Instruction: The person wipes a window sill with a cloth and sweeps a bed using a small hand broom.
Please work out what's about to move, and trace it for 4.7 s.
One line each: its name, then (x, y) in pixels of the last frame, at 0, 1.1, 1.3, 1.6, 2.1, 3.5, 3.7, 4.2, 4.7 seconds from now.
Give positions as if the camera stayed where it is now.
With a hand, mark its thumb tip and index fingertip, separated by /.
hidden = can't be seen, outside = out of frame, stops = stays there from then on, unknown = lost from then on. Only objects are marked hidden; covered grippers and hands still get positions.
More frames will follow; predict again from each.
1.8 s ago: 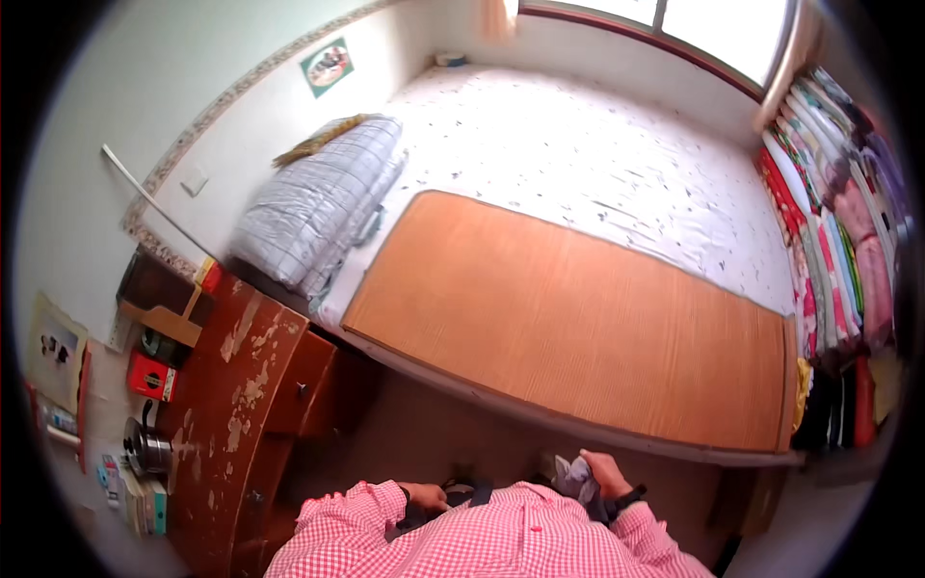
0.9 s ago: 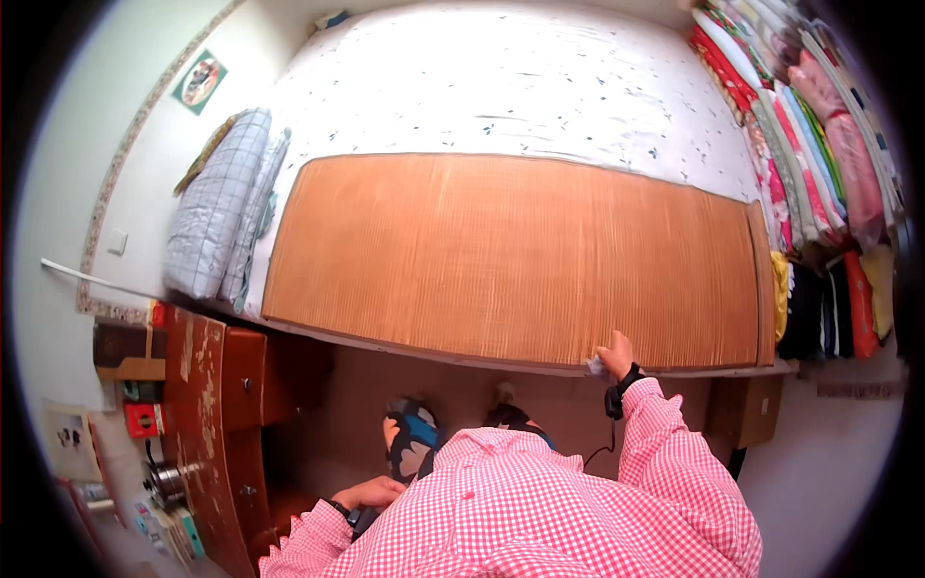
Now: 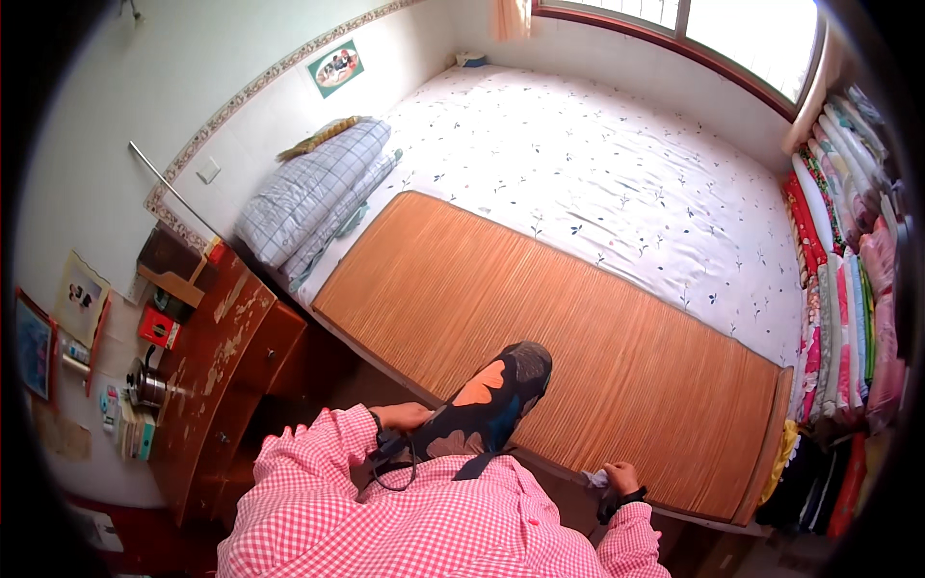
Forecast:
gray cleaning cloth: (596, 478) (616, 409) (621, 409) (621, 418) (624, 413) (691, 275) (690, 276) (693, 283) (699, 296)
left hand: (439, 411)/(434, 422) (597, 241)/(601, 224) (610, 231)/(612, 215) (619, 216)/(618, 197) (616, 214)/(618, 196) (611, 233)/(611, 214) (612, 233)/(613, 215) (618, 230)/(617, 213) (626, 222)/(625, 204)
right hand: (605, 462)/(607, 469) (622, 391)/(642, 401) (622, 391)/(642, 405) (621, 399)/(640, 413) (625, 398)/(644, 411) (685, 262)/(700, 274) (685, 263)/(700, 274) (689, 268)/(700, 276) (699, 285)/(707, 289)

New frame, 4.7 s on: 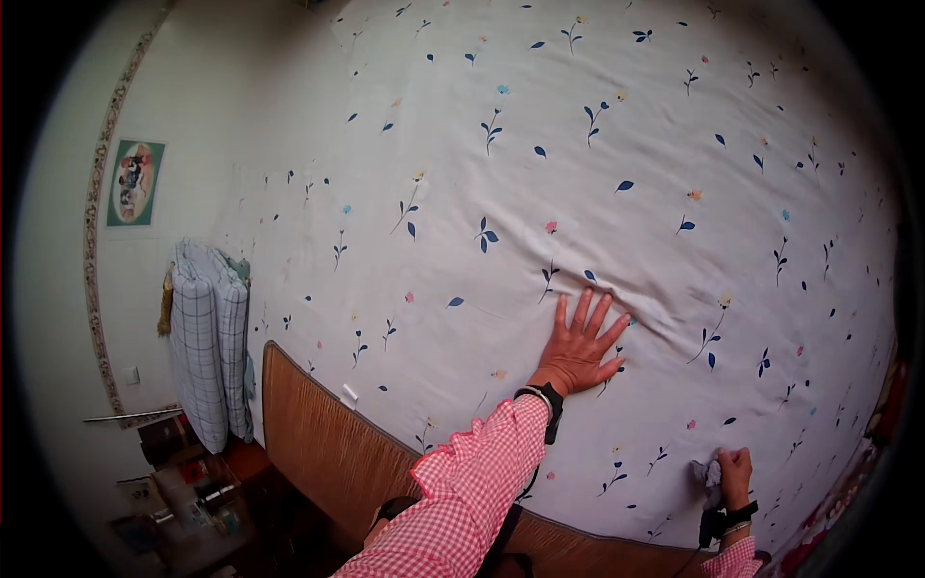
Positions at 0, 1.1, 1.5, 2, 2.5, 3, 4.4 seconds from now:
gray cleaning cloth: (707, 473) hidden hidden hidden (747, 556) (392, 446) (891, 308)
small straw hand broom: (165, 306) (173, 307) (182, 311) (187, 295) (371, 422) (265, 398) outside
left hand: (619, 357)/(626, 313) (174, 280)/(169, 281) (194, 278)/(198, 278) (212, 297)/(213, 294) (328, 515)/(332, 508) (262, 481)/(265, 470) outside
right hand: (718, 452)/(727, 460) outside outside outside (773, 532)/(780, 529) (366, 404)/(404, 379) unknown

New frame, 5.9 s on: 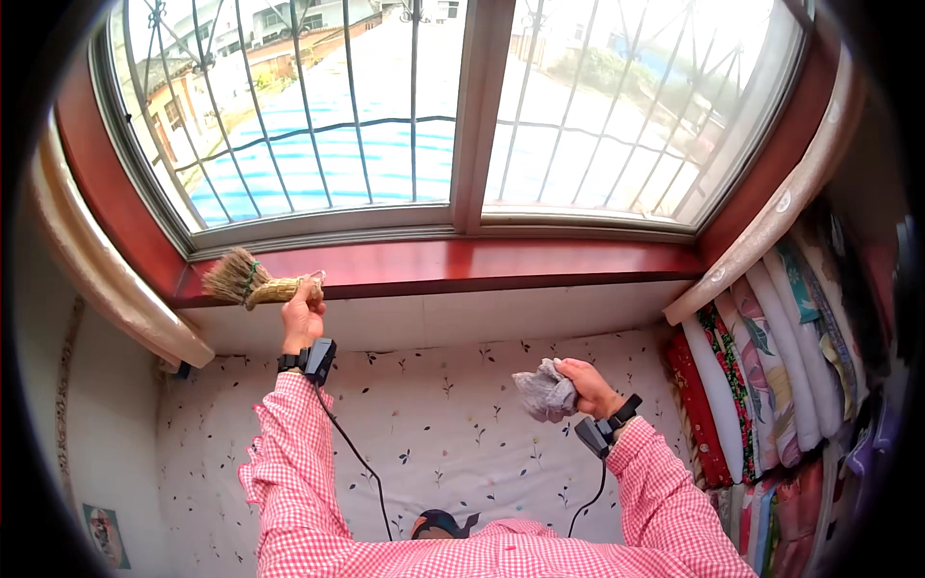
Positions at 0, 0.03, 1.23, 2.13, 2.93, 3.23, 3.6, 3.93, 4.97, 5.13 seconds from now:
gray cleaning cloth: (545, 392) (550, 392) (420, 256) (702, 273) (637, 268) (543, 249) (514, 244) (632, 252) (554, 255) (491, 254)
small straw hand broom: (262, 286) (275, 282) (291, 260) stops
left hand: (318, 275)/(319, 280) (318, 263)/(321, 269) (354, 269)/(345, 256) (321, 270)/(310, 259) (334, 273)/(327, 259) (346, 274)/(338, 257) (350, 272)/(340, 256) (333, 276)/(325, 261) (359, 273)/(348, 256) (367, 272)/(355, 256)
right hand: (565, 355)/(557, 361) (561, 357)/(552, 362) (411, 276)/(411, 263) (693, 259)/(702, 256) (635, 266)/(635, 252) (545, 245)/(548, 227) (508, 260)/(502, 242) (624, 258)/(623, 243) (541, 269)/(541, 247) (482, 273)/(477, 253)

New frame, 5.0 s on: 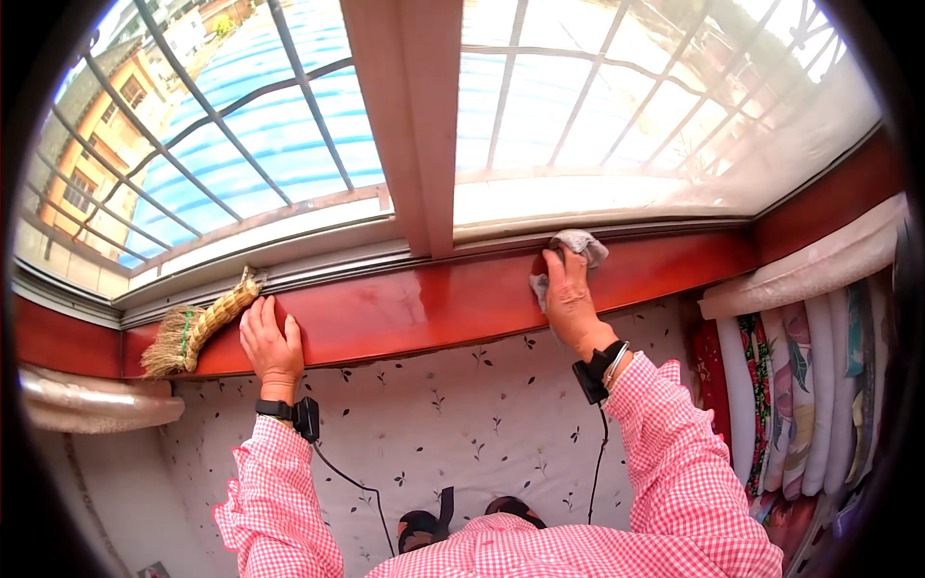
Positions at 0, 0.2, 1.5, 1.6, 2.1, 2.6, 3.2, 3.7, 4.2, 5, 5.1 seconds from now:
gray cleaning cloth: (569, 257) (472, 272) (405, 258) (407, 255) (336, 253) (406, 249) (397, 251) (386, 243) (392, 241) (388, 251) (391, 252)
small straw hand broom: (202, 325) (202, 325) (202, 325) (202, 325) (202, 325) (202, 325) (202, 325) (202, 325) (203, 330) (225, 536) (240, 544)
left hand: (289, 315)/(269, 293) (299, 313)/(278, 292) (310, 310)/(286, 289) (308, 308)/(284, 287) (305, 307)/(286, 288) (306, 309)/(286, 290) (302, 311)/(281, 292) (302, 305)/(257, 284) (228, 299)/(224, 291) (229, 516)/(224, 516) (237, 527)/(236, 527)
right hand: (549, 277)/(551, 245) (460, 302)/(450, 274) (407, 281)/(398, 240) (414, 280)/(404, 241) (331, 275)/(323, 262) (408, 269)/(394, 254) (396, 266)/(388, 259) (390, 267)/(368, 251) (400, 263)/(380, 244) (394, 271)/(374, 252) (396, 273)/(377, 254)

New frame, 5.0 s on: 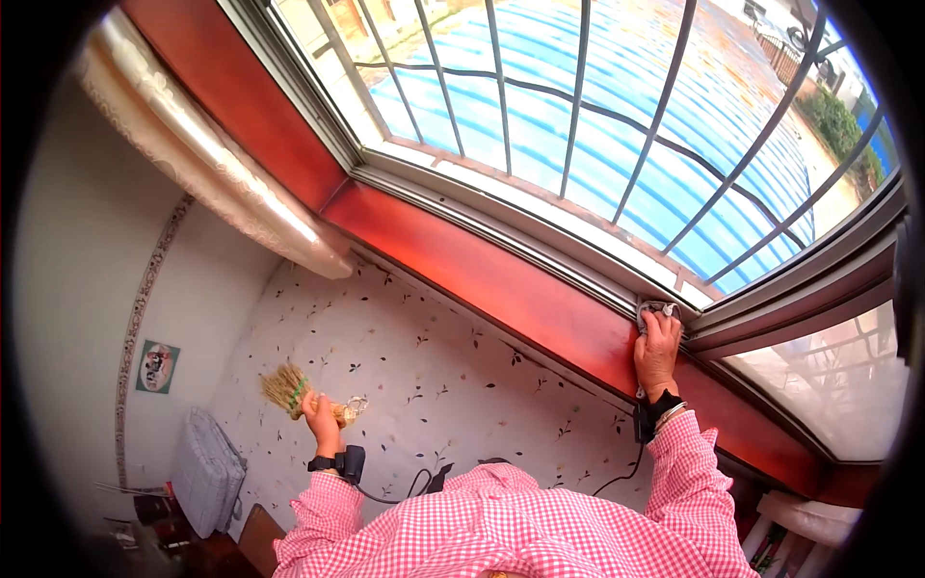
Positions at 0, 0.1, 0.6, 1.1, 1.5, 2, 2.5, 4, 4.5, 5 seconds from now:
gray cleaning cloth: (656, 316) (657, 319) (662, 314) (658, 309) (497, 222) (512, 208) (391, 159) (379, 169) (442, 204) (671, 340)
small straw hand broom: (306, 400) (307, 412) hidden hidden hidden hidden (323, 453) stops
left hand: (325, 389)/(317, 383) (317, 397)/(312, 395) (344, 328)/(332, 320) (390, 204)/(374, 187) (397, 209)/(381, 195) (401, 211)/(386, 196) (398, 217)/(384, 201) (401, 222)/(381, 201) (386, 218)/(381, 201) (382, 215)/(378, 200)
right hand: (649, 333)/(647, 309) (649, 335)/(648, 312) (654, 328)/(652, 307) (654, 324)/(645, 306) (496, 236)/(484, 221) (515, 227)/(503, 210) (396, 176)/(395, 166) (381, 190)/(374, 173) (450, 229)/(445, 209) (673, 341)/(671, 323)

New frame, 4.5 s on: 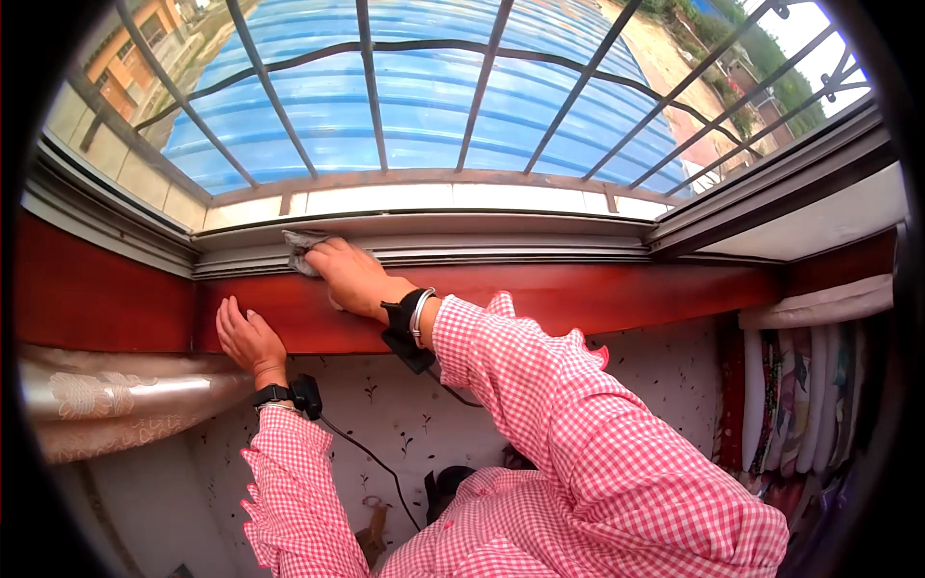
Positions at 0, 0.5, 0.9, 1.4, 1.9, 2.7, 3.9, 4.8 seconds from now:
gray cleaning cloth: (308, 251) (626, 253) (419, 239) (344, 237) (209, 247) (377, 246) (435, 235) (338, 271)
left hand: (249, 307)/(230, 290) (242, 306)/(227, 291) (253, 307)/(234, 294) (255, 303)/(235, 291) (267, 300)/(237, 289) (244, 304)/(229, 289) (253, 302)/(234, 290) (255, 302)/(235, 290)
right hand: (336, 275)/(315, 255) (627, 252)/(618, 237) (438, 263)/(408, 246) (346, 260)/(323, 249) (220, 271)/(213, 265) (398, 274)/(386, 250) (450, 259)/(430, 249) (346, 280)/(318, 269)

